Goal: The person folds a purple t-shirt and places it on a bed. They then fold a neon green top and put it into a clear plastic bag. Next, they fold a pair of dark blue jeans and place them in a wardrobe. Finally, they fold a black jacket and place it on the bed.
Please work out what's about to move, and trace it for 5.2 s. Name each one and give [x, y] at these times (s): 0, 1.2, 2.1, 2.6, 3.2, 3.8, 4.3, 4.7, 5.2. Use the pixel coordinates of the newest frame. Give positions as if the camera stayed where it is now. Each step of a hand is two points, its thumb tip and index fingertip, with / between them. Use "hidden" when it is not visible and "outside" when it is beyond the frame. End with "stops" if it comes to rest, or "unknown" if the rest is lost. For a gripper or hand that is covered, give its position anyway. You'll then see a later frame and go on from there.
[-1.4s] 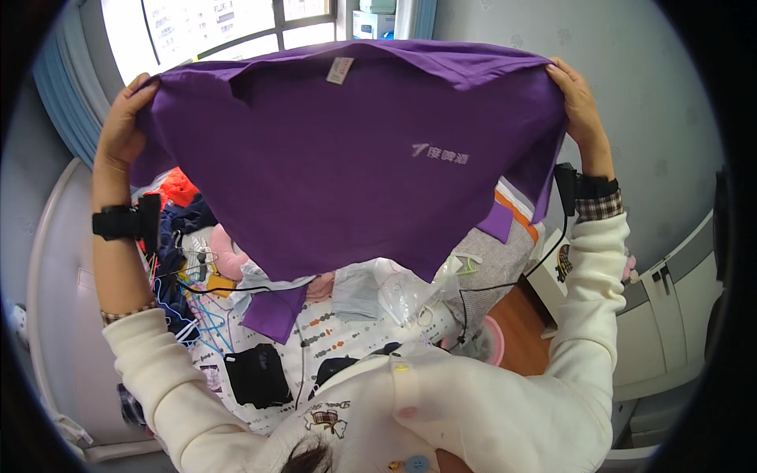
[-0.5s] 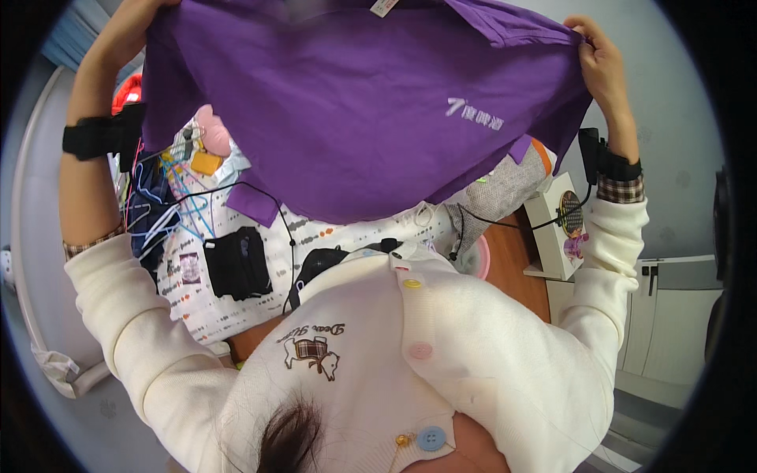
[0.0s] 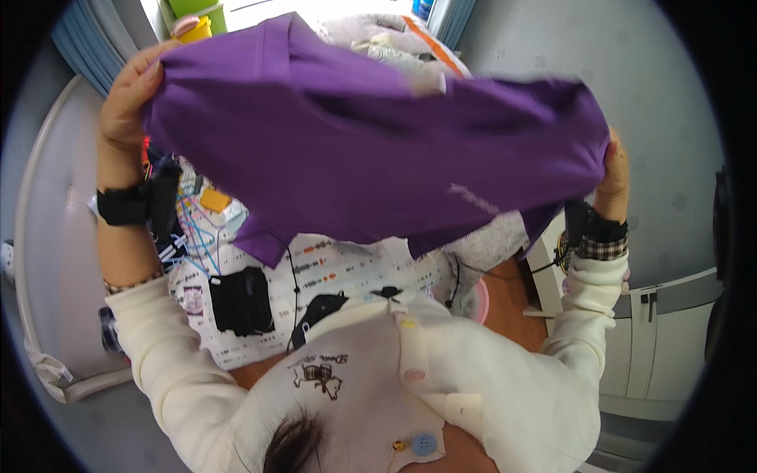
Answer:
purple t-shirt with white print: [373, 160] [396, 199] [407, 196] [403, 208] [387, 221] [435, 142] [450, 113] [455, 129] [494, 139]
left hand: [175, 48]/[213, 20] [270, 155]/[276, 139] [405, 166]/[401, 162] [396, 184]/[403, 179] [402, 186]/[403, 173] [358, 116]/[370, 100] [331, 124]/[346, 111] [359, 184]/[379, 182] [417, 239]/[407, 221]
right hand: [603, 137]/[575, 117] [524, 181]/[523, 183] [400, 179]/[414, 184] [399, 209]/[414, 209] [410, 182]/[415, 157] [487, 3]/outside outside [540, 1]/outside [552, 5]/[575, 1]

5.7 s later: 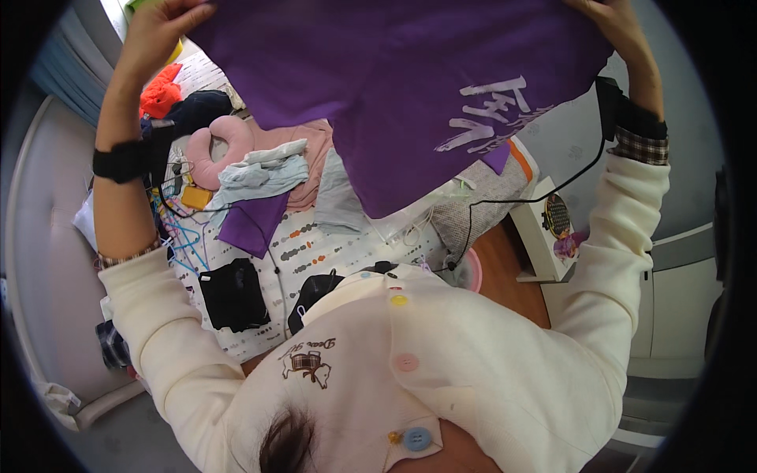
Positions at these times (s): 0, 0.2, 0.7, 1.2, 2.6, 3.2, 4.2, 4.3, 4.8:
purple t-shirt with white print: [408, 77] [411, 50] [472, 38] [536, 88] [456, 170] [462, 172] [486, 137] [474, 147] [474, 148]
left hand: [201, 13]/[203, 5] outside outside outside [394, 141]/[399, 131] [439, 180]/[448, 163] [443, 127]/[449, 139] [443, 131]/[445, 141] [446, 138]/[444, 140]
right hand: outside [572, 14]/[571, 2] [602, 32]/[598, 23] [634, 58]/[635, 57] [432, 234]/[432, 230] [428, 237]/[428, 234] [521, 127]/[521, 126] [523, 133]/[526, 134] [485, 182]/[486, 185]

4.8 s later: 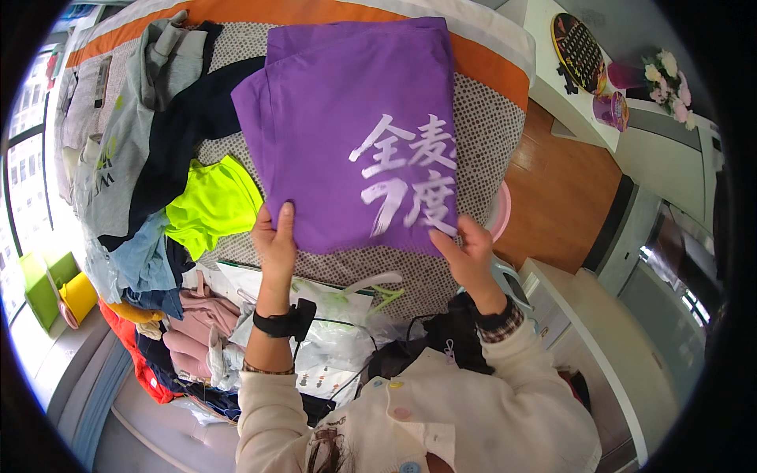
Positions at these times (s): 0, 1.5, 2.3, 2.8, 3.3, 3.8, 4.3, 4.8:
purple t-shirt with white print: [361, 144] [355, 156] [343, 173] [361, 146] [359, 151] stops
left hand: [293, 203]/[296, 196] [327, 205]/[298, 173] [356, 263]/[359, 216] [303, 205]/[299, 198] [282, 219]/[258, 212] [286, 213]/[282, 202] [276, 243]/[274, 220] [290, 257]/[272, 248]
right hand: [429, 233]/[435, 225] [335, 106]/[341, 85] [425, 229]/[420, 203] [365, 50]/[379, 28] [452, 201]/[440, 194] [421, 198]/[406, 184] [426, 188]/[410, 176] [426, 186]/[410, 174]

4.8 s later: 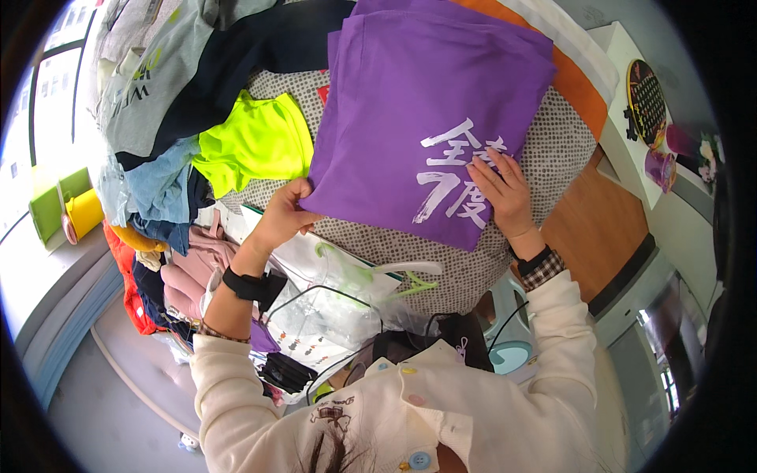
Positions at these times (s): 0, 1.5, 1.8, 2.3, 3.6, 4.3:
purple t-shirt with white print: [423, 130] [465, 52] [459, 49] [468, 45] [424, 94] [357, 236]
left hand: [321, 218]/[305, 204] [316, 52]/[311, 63] [344, 41]/[337, 47] [397, 15]/outside [380, 79]/[349, 48] [276, 331]/[284, 330]
right hand: [485, 183]/[473, 166] [530, 107]/[524, 121] [538, 91]/[542, 97] [561, 55]/[558, 50] [491, 87]/[514, 60] [511, 198]/[528, 172]

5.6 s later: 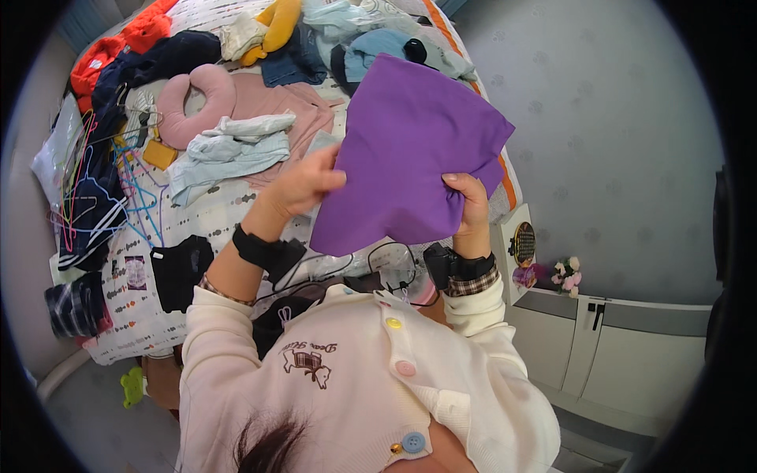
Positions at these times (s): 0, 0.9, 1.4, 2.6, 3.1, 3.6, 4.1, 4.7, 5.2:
purple t-shirt with white print: [408, 154] [434, 152] [450, 185] [423, 167] [445, 162] [403, 183] [412, 188] [439, 175] [505, 150]
left hand: [351, 175]/[368, 137] [410, 138]/[417, 129] [345, 125]/[366, 126] [456, 97]/[463, 107] [483, 91]/[478, 96] [447, 168]/[450, 177] [456, 206]/[456, 185] [429, 164]/[443, 139] outside
right hand: [448, 180]/[432, 158] [444, 172]/[446, 166] [569, 149]/[558, 133] [500, 174]/[524, 134] [505, 151]/[520, 147] [450, 204]/[454, 203] [472, 210]/[472, 206] [520, 193]/[507, 194] [660, 200]/[653, 200]

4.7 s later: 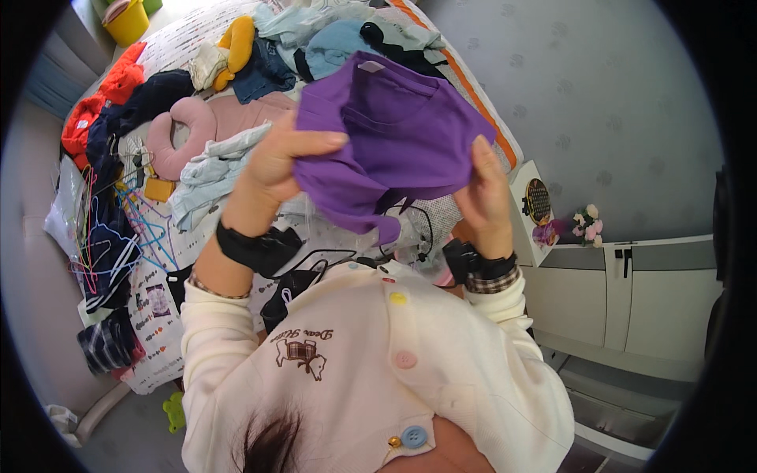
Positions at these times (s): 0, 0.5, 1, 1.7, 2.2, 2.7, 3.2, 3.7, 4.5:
purple t-shirt with white print: [390, 142] [434, 81] [498, 173] [475, 149] [474, 153] [449, 162] [465, 163] [462, 82] [464, 168]
left hand: [340, 129]/[359, 103] outside [382, 140]/[411, 92] [410, 81]/[451, 97] [425, 158]/[432, 139] [407, 130]/[409, 121] [367, 149]/[371, 146] outside [349, 122]/[392, 19]
right hand: [476, 136]/[461, 141] [642, 99]/[633, 101] [672, 118]/[659, 125] [645, 91]/[636, 94] [635, 94]/[623, 91] [583, 103]/[581, 98] [587, 94]/[580, 92] [639, 117]/[628, 113] [630, 114]/[618, 104]

